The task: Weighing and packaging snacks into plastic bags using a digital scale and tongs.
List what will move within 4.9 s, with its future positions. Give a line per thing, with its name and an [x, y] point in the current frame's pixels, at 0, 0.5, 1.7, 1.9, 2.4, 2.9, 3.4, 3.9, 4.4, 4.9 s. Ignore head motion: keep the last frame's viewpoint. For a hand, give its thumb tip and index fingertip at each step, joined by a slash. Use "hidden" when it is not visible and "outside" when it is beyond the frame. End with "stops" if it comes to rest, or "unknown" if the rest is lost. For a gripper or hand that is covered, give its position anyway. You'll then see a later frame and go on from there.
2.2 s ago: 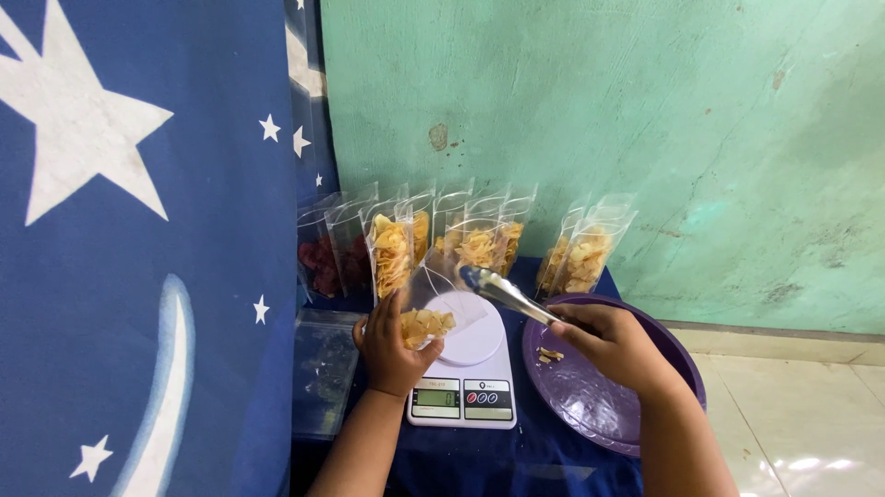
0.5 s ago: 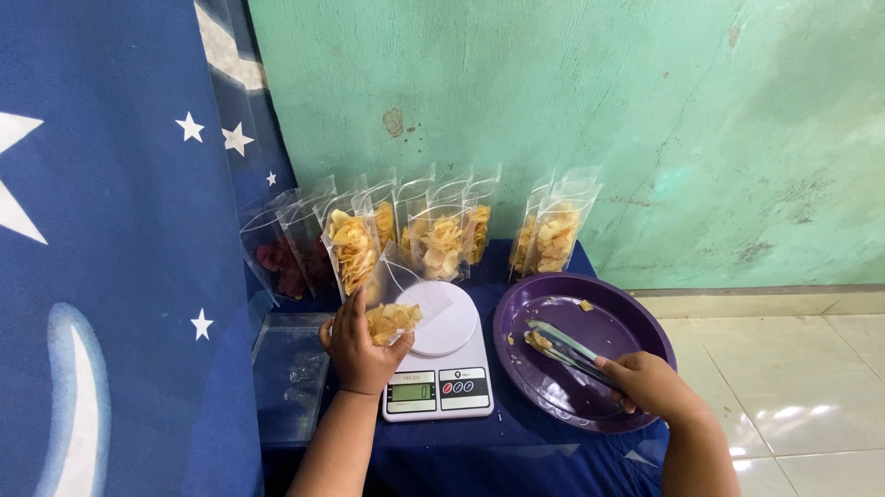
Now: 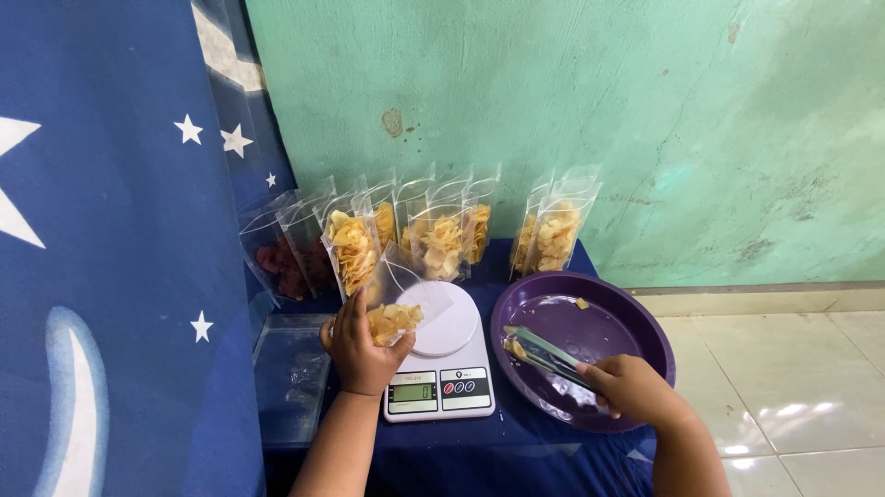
metal tongs: [550, 358] [552, 367] [460, 292] [449, 287] [537, 322] [562, 340] stops
partly filled clear bag of yellow chips: [397, 304] [395, 304] [396, 304] [393, 301] [351, 299] [428, 269] [433, 275] stops
left hand: [413, 332]/[362, 291] [414, 333]/[360, 292] [409, 331]/[364, 289] [406, 330]/[360, 290] [384, 324]/[308, 299] [441, 300]/[403, 259] [390, 314]/[363, 289] [381, 316]/[377, 312] [412, 325]/[396, 311] [434, 294]/[423, 266]
right hand: [577, 365]/[605, 404] [580, 371]/[609, 404] [488, 313]/[489, 289] [479, 316]/[484, 281] [557, 342]/[568, 334] [583, 362]/[590, 353] [582, 358]/[587, 353] [580, 357]/[580, 360] stops

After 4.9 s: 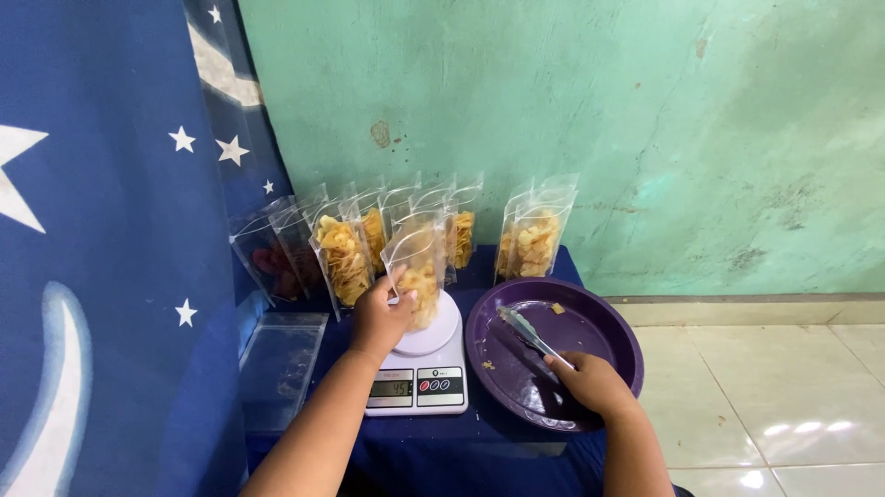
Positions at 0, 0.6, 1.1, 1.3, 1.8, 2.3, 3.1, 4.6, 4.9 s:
partly filled clear bag of yellow chips: [418, 276] [477, 239] stops
left hand: [412, 294]/[403, 268] [466, 254]/[463, 230] [472, 263]/[468, 256] [464, 262]/[464, 256] [466, 271]/[467, 256] [379, 305]/[382, 290] [461, 295]/[464, 285] [522, 264]/[521, 255] [526, 263]/[530, 260]

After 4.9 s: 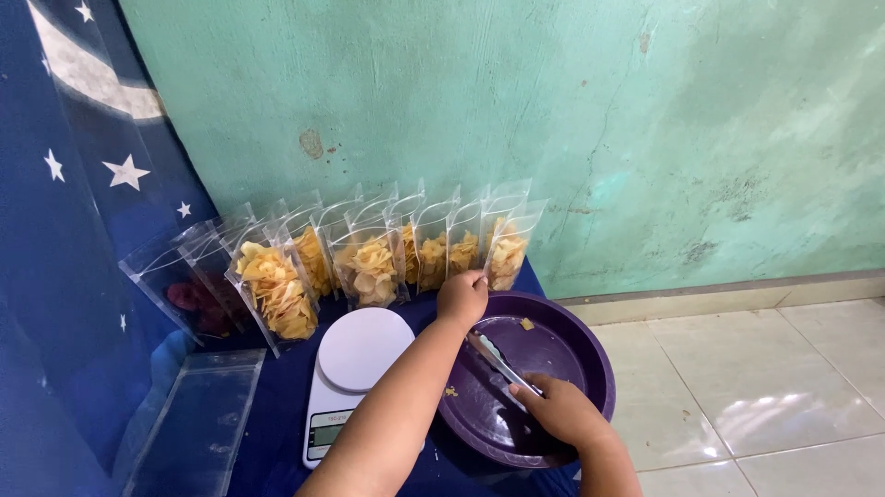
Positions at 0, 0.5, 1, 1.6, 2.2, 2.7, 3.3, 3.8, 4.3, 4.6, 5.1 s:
clear bag of light yellow chips: [371, 265] [371, 265] [371, 265] [371, 267] [325, 283] [297, 292] [281, 300] [263, 310] stops
full clear bag of golden chips: [277, 289] [277, 289] [277, 289] [277, 289] [277, 289] [277, 289] [277, 289] [273, 282] [212, 305] [223, 308] [162, 303]
left hand: [482, 278]/[486, 274] [470, 288]/[467, 276] [360, 283]/[322, 262] [345, 287]/[350, 281] [306, 311]/[305, 299] [299, 329]/[296, 320] [288, 326]/[278, 333] [291, 311]/[279, 316] [226, 331]/[213, 338] [234, 332]/[224, 347] [168, 341]/[159, 348]

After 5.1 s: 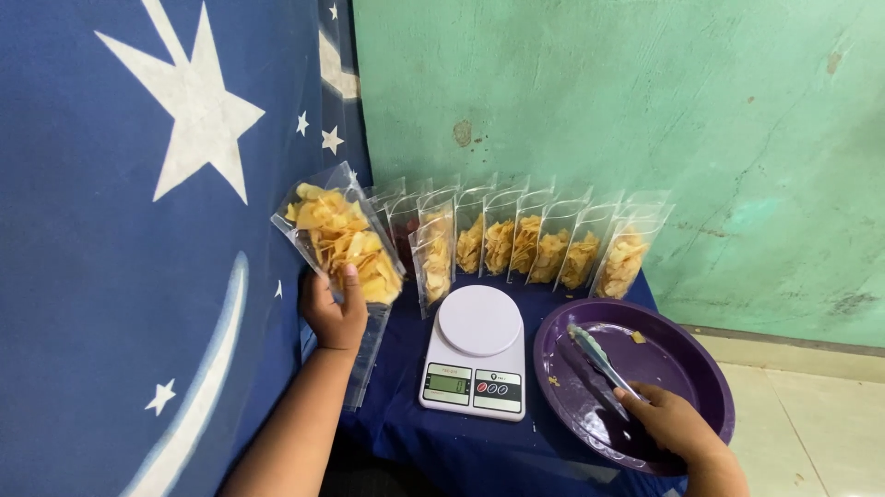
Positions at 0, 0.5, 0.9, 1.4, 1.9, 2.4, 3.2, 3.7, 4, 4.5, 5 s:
clear bag of light yellow chips: [434, 258] [434, 258] [434, 258] [430, 251] [394, 251] [364, 261] [335, 271] stops
full clear bag of golden chips: [343, 240] [484, 283] [492, 276] stops
left hand: [347, 269]/[337, 274] [466, 307]/[465, 291] [461, 309]/[438, 291] [428, 280]/[423, 267] [376, 265]/[381, 258] [349, 290]/[352, 277] [328, 306]/[326, 306] [328, 311]/[311, 299] [388, 314]/[387, 317] [477, 316]/[447, 261] [485, 321]/[471, 302]

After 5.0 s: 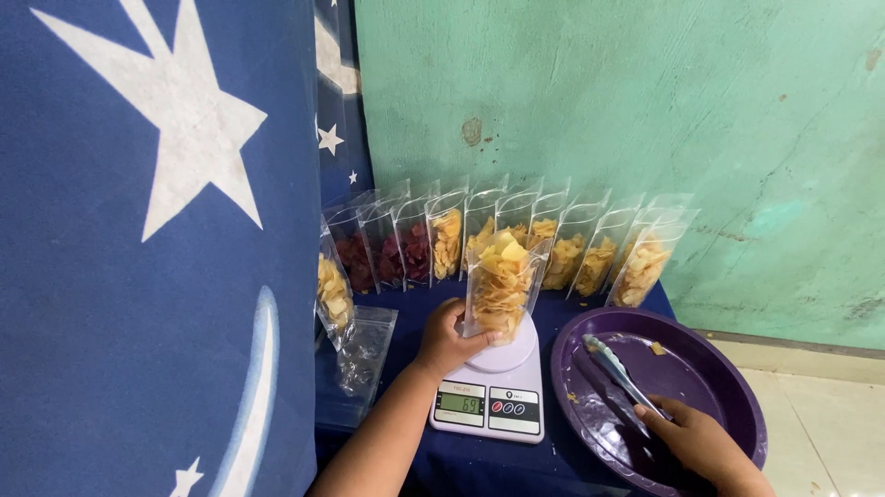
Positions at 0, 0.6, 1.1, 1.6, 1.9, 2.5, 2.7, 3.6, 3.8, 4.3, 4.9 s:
metal tongs: [618, 374] [617, 372] [670, 357] [638, 373] [629, 375] [625, 374] [625, 373] [625, 373] [624, 371] [622, 362] [608, 369]
full clear bag of golden chips: [501, 286] [499, 285] [499, 285] [499, 285] [499, 285] [499, 285] [499, 285] [502, 284] [501, 278] [473, 315] [477, 320]
left hand: [498, 336]/[482, 315] [444, 300]/[436, 273] [436, 305]/[434, 306] [434, 304]/[432, 308] [435, 303]/[433, 308] [435, 304]/[435, 313] [433, 306]/[434, 309] [515, 330]/[495, 288] [510, 322]/[493, 297] [455, 329]/[450, 295] [460, 333]/[454, 300]
right hand: [637, 406]/[645, 401] [636, 405]/[645, 399] [677, 392]/[693, 389] [652, 401]/[662, 390] [638, 401]/[654, 389] [636, 401]/[654, 388] [637, 402]/[651, 390] [637, 403]/[650, 391] [635, 403]/[653, 389] [641, 407]/[658, 369] [626, 405]/[641, 379]

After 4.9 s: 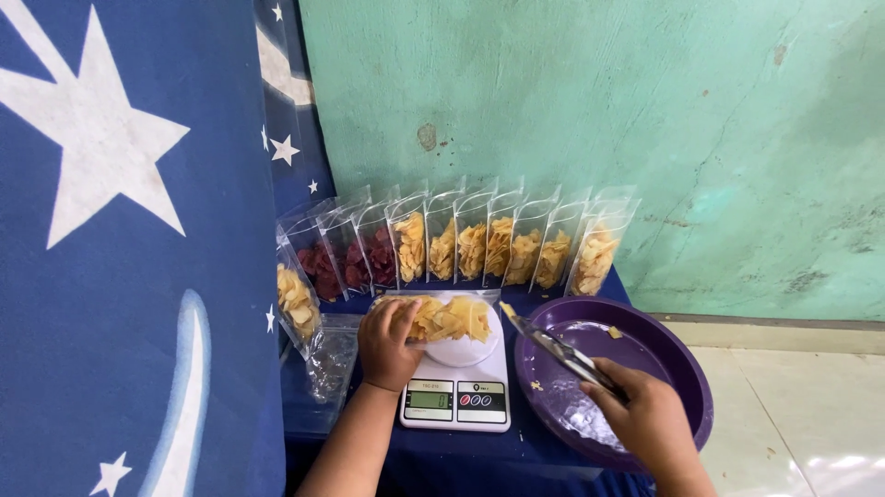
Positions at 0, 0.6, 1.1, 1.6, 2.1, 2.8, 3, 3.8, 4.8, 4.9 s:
metal tongs: [564, 355] [599, 380] [551, 357] [535, 361] [540, 357] [608, 365] [601, 372] [606, 382] [555, 375] [554, 374]
right hand: [582, 387]/[595, 362] [615, 412]/[629, 378] [568, 391]/[578, 366] [561, 394]/[549, 381] [565, 391]/[558, 387] [631, 392]/[630, 389] [621, 397]/[631, 388] [619, 402]/[628, 401] [583, 404]/[585, 379] [581, 402]/[580, 382]

